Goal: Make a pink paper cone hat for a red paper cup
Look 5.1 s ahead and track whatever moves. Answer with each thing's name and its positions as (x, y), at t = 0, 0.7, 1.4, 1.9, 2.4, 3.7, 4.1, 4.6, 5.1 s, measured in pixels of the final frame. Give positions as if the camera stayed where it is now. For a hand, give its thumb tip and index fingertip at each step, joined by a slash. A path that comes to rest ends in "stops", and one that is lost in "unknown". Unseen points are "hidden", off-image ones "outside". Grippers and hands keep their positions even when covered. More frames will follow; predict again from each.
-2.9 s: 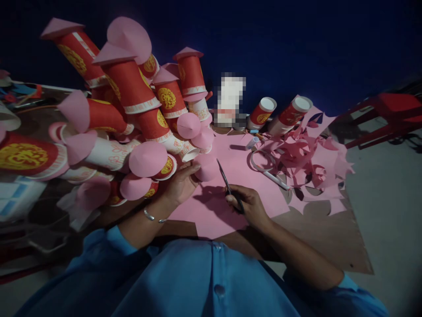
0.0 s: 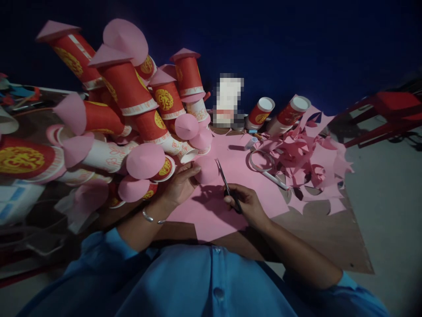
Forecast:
black-handled scissors: (228, 188) (228, 188) (228, 188) (229, 188) (250, 178) (228, 187) stops
pink paper cone: (206, 170) (206, 171) (207, 171) (206, 171) (206, 170) (209, 178) stops
left hand: (201, 167)/(201, 164) (201, 168)/(201, 166) (201, 167)/(200, 166) (200, 167)/(200, 165) (200, 167)/(201, 161) (203, 172)/(204, 168) (204, 172)/(204, 171) stops
right hand: (222, 198)/(220, 191) (223, 198)/(220, 193) (223, 198)/(221, 194) (223, 197)/(222, 194) (249, 178)/(240, 174) (222, 199)/(222, 192) stops

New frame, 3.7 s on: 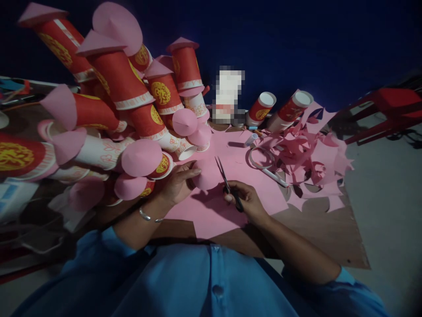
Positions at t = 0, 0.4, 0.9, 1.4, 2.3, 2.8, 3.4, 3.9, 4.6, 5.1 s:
black-handled scissors: (228, 185) (227, 186) (227, 185) (227, 185) (238, 177) (244, 176) (240, 177) (240, 178) (244, 175) (246, 175)
pink paper cone: (208, 175) (208, 175) (208, 176) (208, 175) (212, 183) (218, 182) (214, 178) (216, 184) (220, 182) (221, 181)
left hand: (202, 170)/(203, 165) (203, 170)/(203, 169) (203, 170)/(203, 168) (203, 170)/(201, 170) (210, 179)/(209, 177) (213, 186)/(215, 179) (209, 180)/(211, 175) (213, 186)/(214, 179) (208, 169)/(207, 173) (212, 181)/(214, 176)
right hand: (221, 197)/(221, 189) (221, 198)/(221, 190) (221, 198)/(219, 188) (222, 196)/(218, 189) (226, 189)/(229, 175) (229, 184)/(234, 176) (226, 188)/(231, 177) (225, 190)/(231, 180) (231, 185)/(233, 177) (231, 187)/(234, 176)

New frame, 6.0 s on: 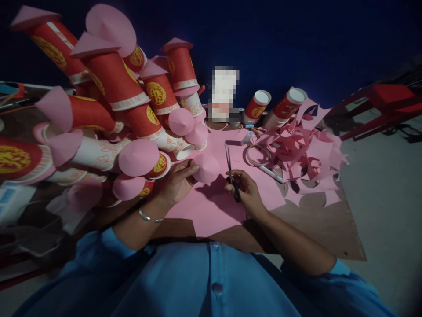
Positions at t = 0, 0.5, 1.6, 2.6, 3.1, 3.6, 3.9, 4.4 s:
black-handled scissors: (231, 176) (231, 174) (244, 167) (258, 167) (262, 168) (265, 169) stops
pink paper cone: (206, 169) (207, 169) (210, 175) (209, 177) (207, 176) (206, 174) (208, 177) (232, 167)
left hand: (200, 165)/(201, 164) (202, 168)/(200, 165) (209, 177)/(203, 173) (206, 180)/(200, 172) (205, 181)/(199, 171) (203, 176)/(199, 170) (206, 180)/(201, 172) (209, 170)/(207, 175)
right hand: (223, 186)/(227, 176) (223, 184)/(228, 177) (248, 179)/(247, 164) (256, 175)/(253, 171) (246, 170)/(243, 169) (236, 172)/(234, 173) (214, 185)/(219, 182) (233, 165)/(239, 168)

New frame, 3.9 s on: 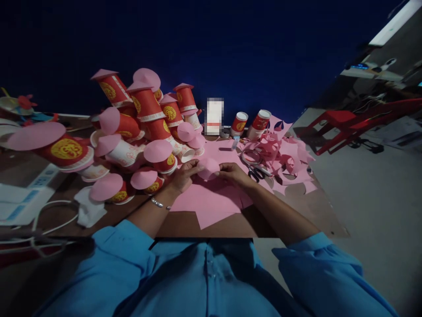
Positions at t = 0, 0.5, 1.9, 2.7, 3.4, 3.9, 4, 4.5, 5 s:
pink paper cone: (208, 169) (226, 164) stops
left hand: (206, 169)/(202, 167) (208, 163)/(206, 171) (209, 174)/(209, 175) (206, 176)/(208, 178) (204, 174)/(200, 182) (207, 174)/(204, 182) (207, 174)/(204, 182) (205, 174)/(208, 177) (204, 174)/(206, 176)
right hand: (212, 174)/(216, 176) (226, 161)/(232, 166) (229, 172)/(229, 175) (231, 176)/(229, 176) (228, 177)/(226, 178) (232, 173)/(230, 173) (233, 172)/(231, 172) (236, 173)/(234, 172) (237, 173)/(234, 174)

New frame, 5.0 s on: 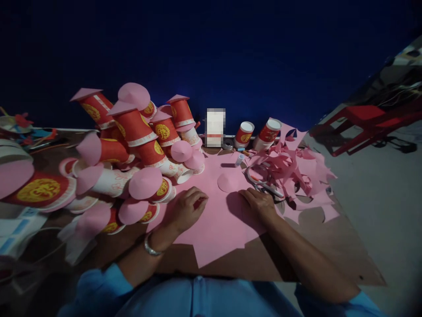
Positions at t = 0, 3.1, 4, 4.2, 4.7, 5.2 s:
red paper cup: (245, 133) (249, 121) (222, 196) (217, 203) stops
left hand: (204, 198)/(206, 201) (247, 152)/(244, 144) (210, 181)/(209, 169) (214, 193)/(212, 176) (208, 193)/(212, 181) (207, 190)/(211, 182)
right hand: (243, 194)/(239, 194) (251, 116)/(247, 109) (227, 195)/(220, 179) (221, 206)/(212, 191) (241, 180)/(237, 174) (254, 161)/(254, 163)

